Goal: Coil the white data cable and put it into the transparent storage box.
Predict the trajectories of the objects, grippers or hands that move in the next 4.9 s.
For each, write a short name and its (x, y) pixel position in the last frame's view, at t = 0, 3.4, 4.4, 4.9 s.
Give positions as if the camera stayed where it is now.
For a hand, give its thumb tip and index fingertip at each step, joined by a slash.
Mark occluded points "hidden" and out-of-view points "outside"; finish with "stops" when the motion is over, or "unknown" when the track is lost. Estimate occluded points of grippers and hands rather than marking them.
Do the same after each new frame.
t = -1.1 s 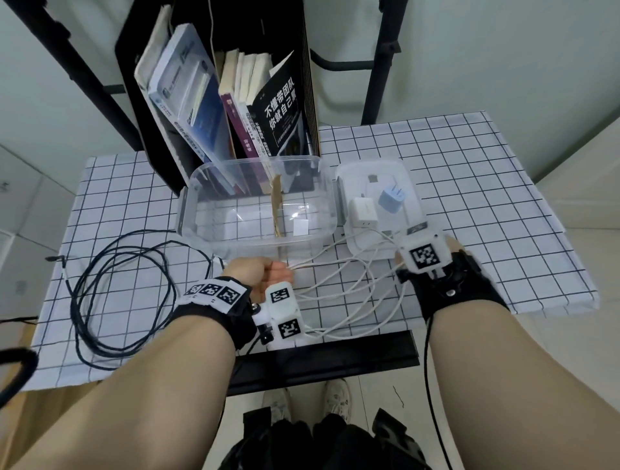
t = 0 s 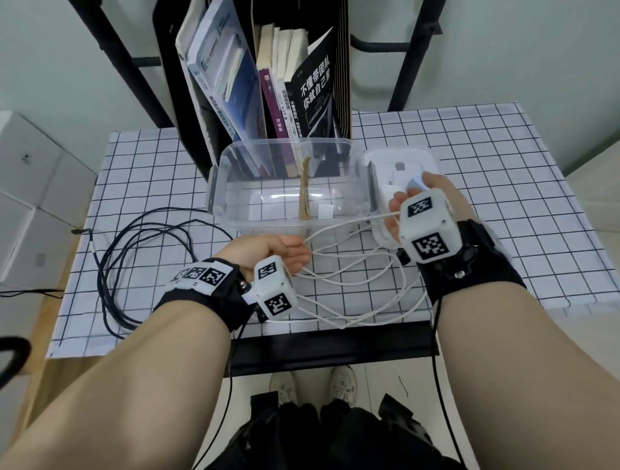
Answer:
white data cable: (360, 266) (420, 265) (390, 254) (394, 253)
left hand: (285, 256)/(305, 245) (368, 267)/(381, 261) (359, 259)/(375, 257) (362, 259)/(378, 260)
right hand: (420, 173)/(412, 193) (478, 259)/(460, 248) (435, 239)/(427, 243) (437, 249)/(426, 245)

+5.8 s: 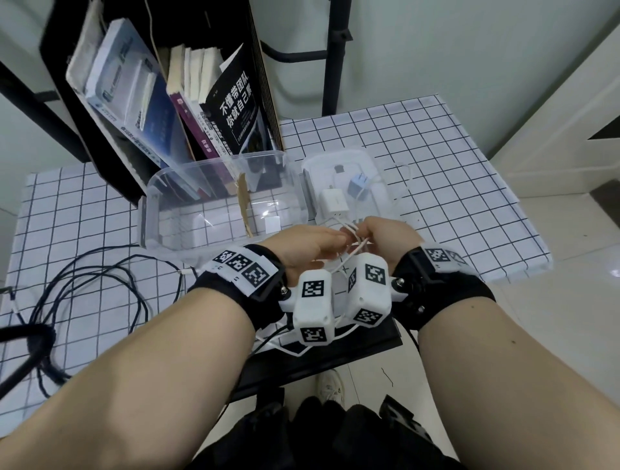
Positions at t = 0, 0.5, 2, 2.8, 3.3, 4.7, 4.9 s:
white data cable: (349, 250) (354, 250) (225, 91) (170, 50) (148, 100) (199, 49) (223, 114)
left hand: (344, 243)/(351, 243) (342, 226)/(342, 232) (198, 61)/(219, 70) (161, 168)/(156, 223) (155, 116)/(116, 91) (177, 181)/(187, 185) (205, 187)/(216, 190)
right hand: (355, 235)/(342, 240) (395, 168)/(368, 215) (268, 125)/(263, 104) (245, 95)/(235, 101) (181, 118)/(173, 127) outside (241, 12)/outside

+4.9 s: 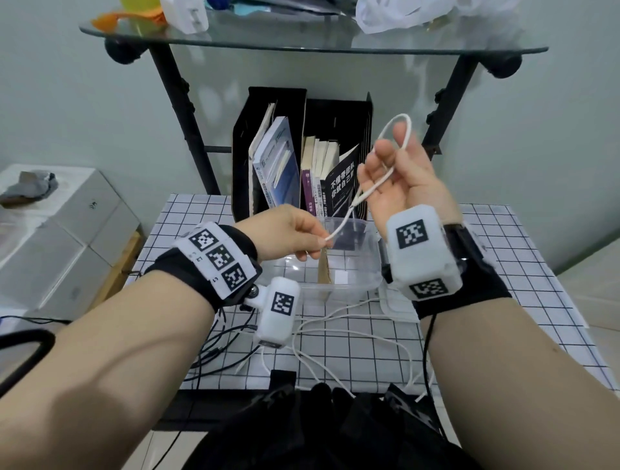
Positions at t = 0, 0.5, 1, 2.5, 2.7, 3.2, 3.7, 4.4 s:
white data cable: (356, 202) (339, 232) (324, 255) (377, 196) (377, 209) (360, 218) (352, 214) (334, 212)
left hand: (325, 243)/(331, 246) (336, 239)/(341, 229) (324, 194)/(321, 212) (328, 243)/(330, 243) (333, 239)/(343, 234) (349, 223)/(354, 219) (337, 230)/(338, 230) (326, 183)/(340, 199)
right hand: (390, 151)/(390, 129) (343, 209)/(330, 191) (348, 190)/(339, 208) (426, 152)/(416, 148) (404, 159)/(388, 150) (349, 191)/(334, 185) (360, 201)/(346, 204) (366, 173)/(356, 194)

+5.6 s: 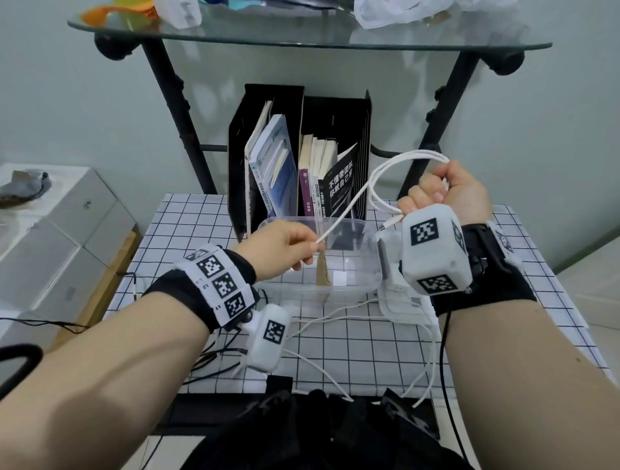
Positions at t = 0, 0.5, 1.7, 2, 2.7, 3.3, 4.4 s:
white data cable: (378, 194) (395, 207) (317, 235) (330, 222) (390, 189) (411, 186) (362, 217)
left hand: (318, 245)/(325, 249) (327, 251)/(338, 250) (319, 179)/(323, 185) (307, 181)/(318, 192) (310, 237)/(312, 241) (308, 241)/(311, 249) (352, 246)/(357, 248)
right hand: (443, 164)/(441, 178) (433, 171)/(433, 172) (340, 187)/(339, 217) (366, 174)/(363, 202) (446, 161)/(439, 180) (472, 162)/(465, 178) (358, 189)/(341, 194)

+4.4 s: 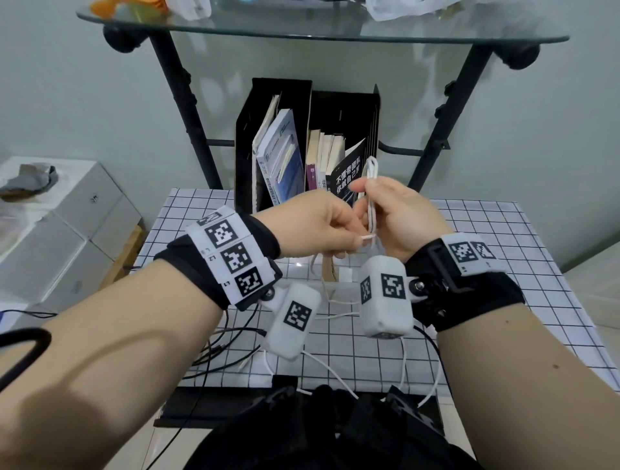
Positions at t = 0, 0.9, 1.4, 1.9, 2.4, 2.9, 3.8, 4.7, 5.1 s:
white data cable: (372, 213) (335, 253) (351, 221) (398, 188) (419, 186) (404, 191) (342, 253) (337, 245) (354, 217)
left hand: (362, 242)/(367, 245) (348, 198)/(346, 216) (322, 183)/(335, 211) (307, 239)/(319, 243) (326, 258)/(335, 255) (343, 251)/(366, 242) (352, 220)/(343, 218) (323, 192)/(334, 212) (308, 210)/(327, 221)
right hand: (368, 184)/(350, 190) (356, 195)/(355, 224) (385, 176)/(382, 198) (454, 158)/(447, 173) (479, 169)/(470, 176) (426, 167)/(419, 170) (343, 191)/(348, 231) (357, 193)/(361, 222) (399, 169)/(393, 196)

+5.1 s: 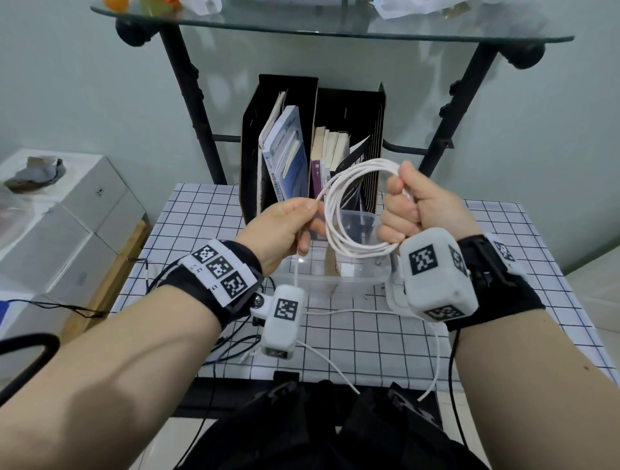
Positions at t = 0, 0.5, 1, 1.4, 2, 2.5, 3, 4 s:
white data cable: (358, 210) (395, 190) (394, 200) (376, 205) (337, 241) (339, 225) (350, 219) (414, 180)
left hand: (314, 204)/(332, 214) (341, 261)/(356, 257) (349, 248)/(367, 245) (368, 226)/(362, 232) (339, 190)/(338, 189) (329, 169)/(332, 204) (317, 176)/(338, 208) (351, 261)/(364, 275)
right hand: (404, 164)/(398, 190) (457, 165)/(437, 176) (407, 173)/(404, 174) (369, 185)/(360, 192) (348, 189)/(350, 223) (372, 175)/(366, 205) (390, 173)/(386, 199) (441, 163)/(443, 172)

